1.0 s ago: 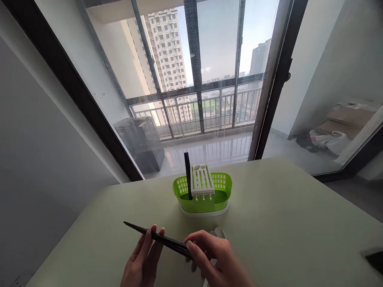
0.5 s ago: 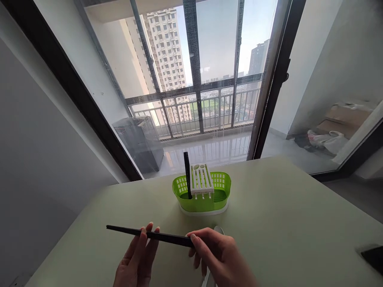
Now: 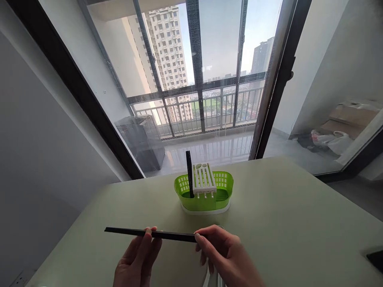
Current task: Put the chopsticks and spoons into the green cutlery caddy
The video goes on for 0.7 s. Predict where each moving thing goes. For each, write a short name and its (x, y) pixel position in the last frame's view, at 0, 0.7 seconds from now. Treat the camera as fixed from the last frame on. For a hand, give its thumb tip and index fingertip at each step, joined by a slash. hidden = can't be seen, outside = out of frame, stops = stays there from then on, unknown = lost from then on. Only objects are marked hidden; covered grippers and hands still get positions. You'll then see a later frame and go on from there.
right hand: (197, 235)/(193, 242) (204, 237)/(202, 246)

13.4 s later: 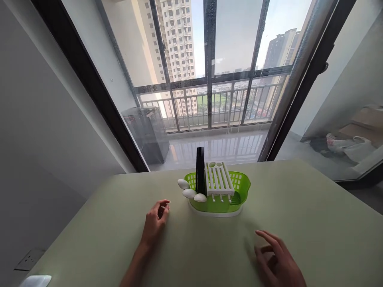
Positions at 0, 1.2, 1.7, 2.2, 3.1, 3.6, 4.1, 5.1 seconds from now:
green cutlery caddy: (218, 195) (249, 185) (257, 183) (265, 182) stops
black chopsticks: (202, 171) (232, 161) (240, 159) (249, 157) stops
white spoon: (183, 184) (221, 175) (229, 173) (239, 171) stops
white spoon: (189, 194) (229, 183) (238, 181) (249, 179) stops
white spoon: (200, 198) (243, 186) (252, 184) (263, 182) stops
left hand: (169, 206)/(170, 202) (170, 209)/(173, 207) stops

